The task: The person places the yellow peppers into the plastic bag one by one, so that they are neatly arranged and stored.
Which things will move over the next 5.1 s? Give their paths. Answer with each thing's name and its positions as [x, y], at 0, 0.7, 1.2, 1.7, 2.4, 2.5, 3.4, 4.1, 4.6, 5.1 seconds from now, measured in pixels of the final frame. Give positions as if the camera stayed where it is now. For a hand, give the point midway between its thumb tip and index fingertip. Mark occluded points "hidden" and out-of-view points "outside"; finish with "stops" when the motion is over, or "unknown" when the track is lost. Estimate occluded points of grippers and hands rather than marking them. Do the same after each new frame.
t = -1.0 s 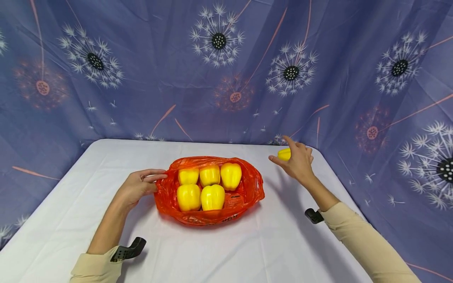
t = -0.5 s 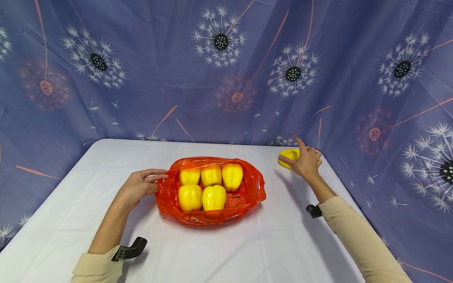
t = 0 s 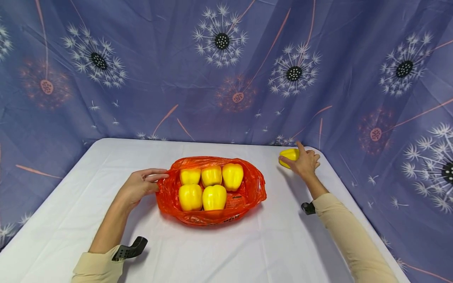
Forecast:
yellow bell pepper: [290, 158] [288, 157] [288, 157] [287, 157] [286, 157] [286, 157] [285, 157] [284, 155] [277, 150] [265, 151]
right hand: [291, 149] [289, 152] [289, 153] [289, 153] [290, 155] [289, 155] [287, 155] [288, 154] [278, 151] [266, 153]

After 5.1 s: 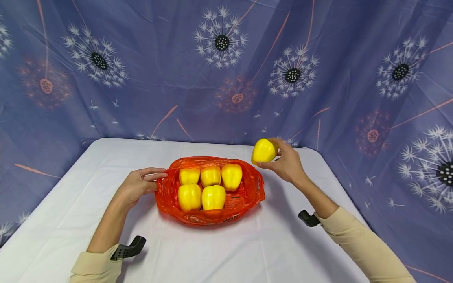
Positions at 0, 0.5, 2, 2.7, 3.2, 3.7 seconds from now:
yellow bell pepper: [264, 152] [248, 163] [238, 198] [236, 201] stops
right hand: [265, 153] [248, 165] [237, 201] [235, 204] stops

